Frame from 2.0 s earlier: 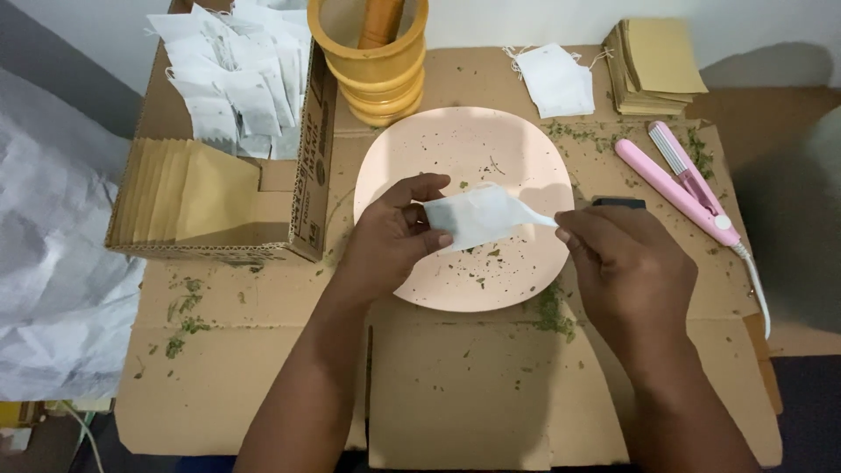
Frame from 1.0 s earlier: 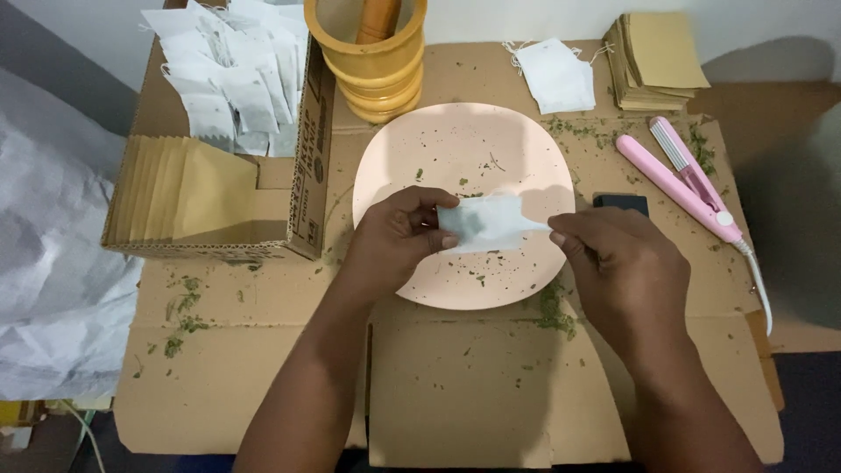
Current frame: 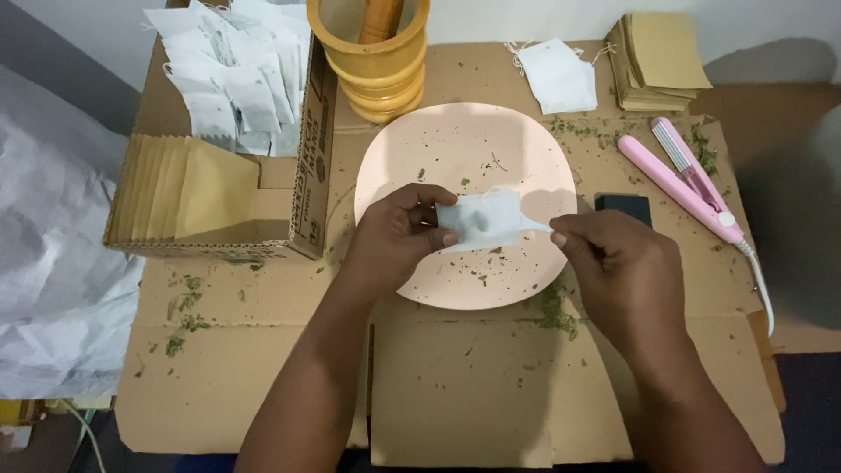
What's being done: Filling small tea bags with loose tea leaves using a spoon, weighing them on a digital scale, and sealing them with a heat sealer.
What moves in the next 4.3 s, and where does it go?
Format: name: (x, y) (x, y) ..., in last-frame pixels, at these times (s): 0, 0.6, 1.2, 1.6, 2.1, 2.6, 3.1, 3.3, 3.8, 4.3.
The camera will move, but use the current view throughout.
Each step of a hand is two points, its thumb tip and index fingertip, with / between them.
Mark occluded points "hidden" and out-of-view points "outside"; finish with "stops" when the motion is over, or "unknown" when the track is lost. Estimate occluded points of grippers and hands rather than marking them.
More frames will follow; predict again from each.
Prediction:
white drawstring tea bag: (478, 219) (480, 220) (478, 218) (477, 217) (463, 208) (439, 181) (430, 177) (475, 200) (491, 231) (456, 207)
white plastic spoon: (541, 227) (543, 228) (545, 228) (550, 228) (569, 216) (562, 213) (541, 216) stops
left hand: (454, 238)/(453, 204) (454, 237)/(453, 203) (452, 235)/(450, 201) (452, 233)/(451, 199) (440, 225)/(434, 182) (434, 214)/(421, 166) (444, 206)/(438, 180) (475, 228)/(468, 206) (477, 238)/(477, 218) (454, 216)/(446, 216)
right hand: (563, 235)/(556, 225) (563, 233)/(556, 224) (563, 236)/(558, 226) (569, 235)/(564, 223) (590, 225)/(582, 218) (599, 226)/(579, 209) (545, 220)/(547, 209) (513, 240)/(514, 222) (513, 244)/(518, 252) (679, 212)/(642, 212)

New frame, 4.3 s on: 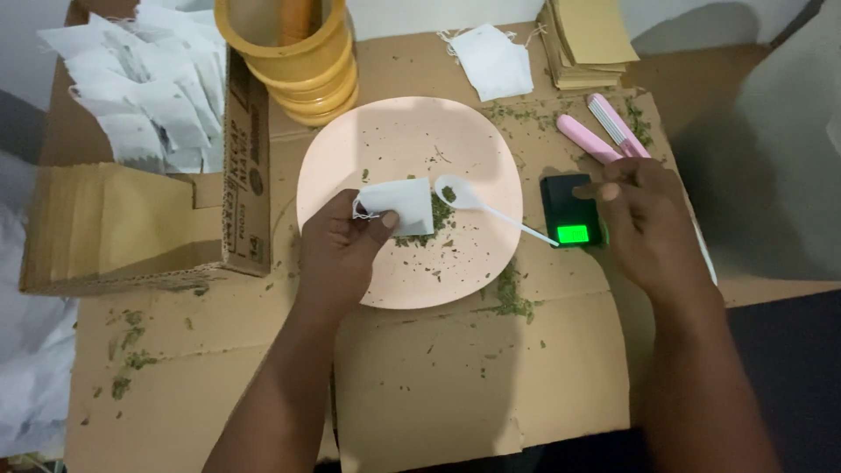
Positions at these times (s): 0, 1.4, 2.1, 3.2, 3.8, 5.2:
white drawstring tea bag: (396, 206) (395, 208) (399, 208) (400, 211) (399, 211) (540, 171)
left hand: (394, 215)/(386, 216) (392, 217)/(390, 202) (396, 218)/(394, 205) (397, 219)/(393, 211) (398, 219)/(394, 209) (382, 207)/(390, 191)
right hand: (608, 188)/(580, 190) (585, 190)/(585, 197) (639, 171)/(621, 169) (604, 228)/(601, 209) (608, 213)/(602, 198) (560, 206)/(569, 175)

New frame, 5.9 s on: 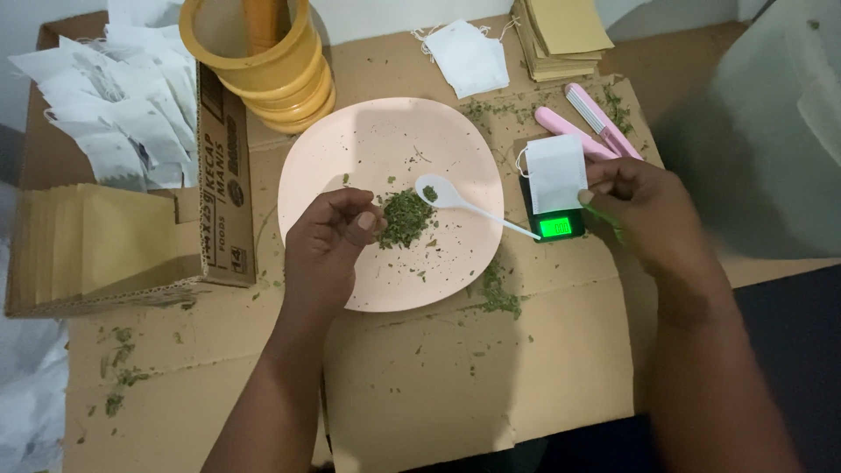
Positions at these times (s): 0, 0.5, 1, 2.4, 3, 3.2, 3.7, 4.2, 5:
right hand: (582, 201)/(580, 186) (585, 194)/(579, 186) (621, 159)/(613, 162) (622, 161)/(614, 161) (624, 161)/(615, 165) (622, 161)/(614, 166) (619, 161)/(611, 163) (608, 172)/(603, 167) (580, 189)/(580, 179)

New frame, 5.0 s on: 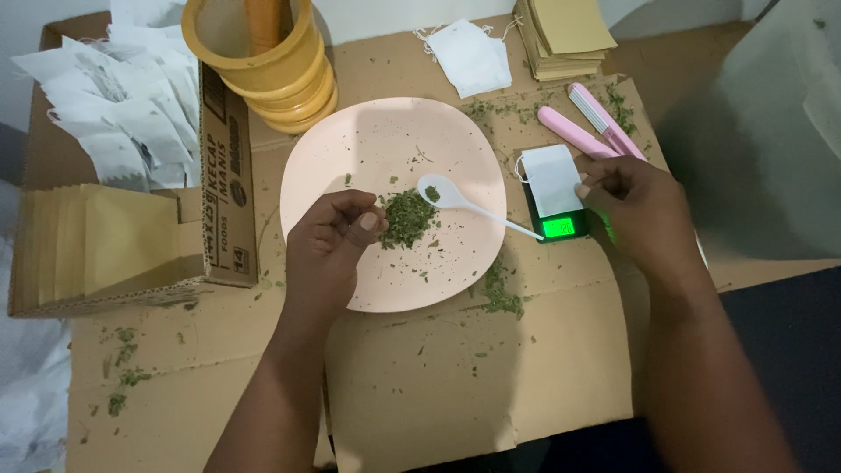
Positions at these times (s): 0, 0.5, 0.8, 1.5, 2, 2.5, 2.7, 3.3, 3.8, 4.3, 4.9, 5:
white drawstring tea bag: (552, 180) (552, 181) (553, 182) (528, 164) (399, 230) (389, 221) (395, 225) (414, 235) stops
left hand: (375, 217)/(374, 202) (373, 216)/(373, 203) (373, 217)/(374, 204) (399, 229)/(396, 203) (394, 231)/(385, 217) (374, 218)/(370, 209) (376, 222)/(377, 220) (394, 235)/(399, 226) stops
right hand: (582, 190)/(582, 180) (582, 180)/(579, 177) (582, 190)/(580, 179) (549, 191)/(548, 189) (440, 250)/(430, 244) (478, 221)/(481, 204) (485, 213)/(484, 204) (489, 210)/(481, 200) (488, 210)/(472, 204) stops

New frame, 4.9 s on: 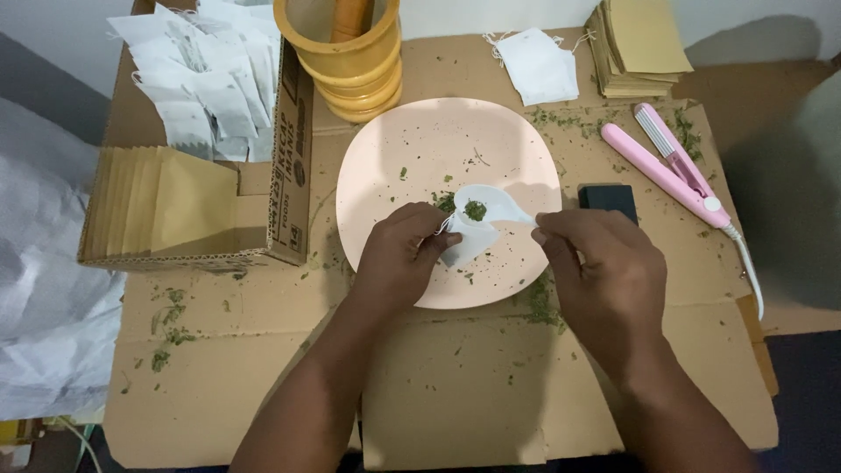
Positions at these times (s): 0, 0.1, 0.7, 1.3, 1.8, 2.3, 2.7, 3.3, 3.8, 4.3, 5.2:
white drawstring tea bag: (469, 242) (469, 241) (469, 241) (469, 241) (469, 241) (469, 242) (469, 239) (434, 210) (443, 215) (473, 225) (441, 214)
left hand: (450, 234)/(454, 229) (453, 232)/(456, 228) (452, 234)/(457, 228) (452, 236)/(455, 232) (453, 235)/(456, 231) (452, 235)/(456, 228) (451, 235)/(455, 228) (423, 204)/(420, 199) (431, 206)/(432, 205) (450, 225)/(458, 217) (439, 215)/(435, 194)
right hand: (551, 225)/(539, 216) (552, 223)/(539, 213) (549, 226)/(539, 215) (545, 225)/(540, 213) (544, 224)/(540, 211) (543, 227)/(538, 213) (544, 224)/(540, 215) (540, 220)/(541, 212) (505, 230)/(509, 215) (498, 241)/(501, 245) (677, 217)/(639, 201)

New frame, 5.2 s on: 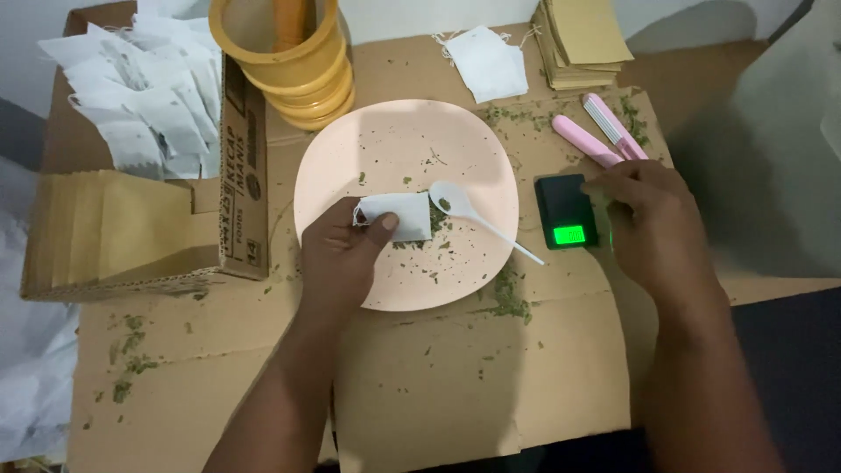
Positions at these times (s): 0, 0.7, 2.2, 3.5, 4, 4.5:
white drawstring tea bag: (396, 217) (394, 216) (396, 218) (401, 223) (416, 233) (589, 146)
left hand: (392, 218)/(388, 196) (391, 218)/(389, 213) (395, 219)/(393, 208) (390, 228)/(389, 213) (412, 235)/(407, 212) (394, 218)/(393, 206)
right hand: (623, 201)/(587, 188) (610, 233)/(574, 201) (596, 227)/(589, 197) (472, 262)/(472, 218) (452, 256)/(451, 249) (607, 181)/(614, 172)

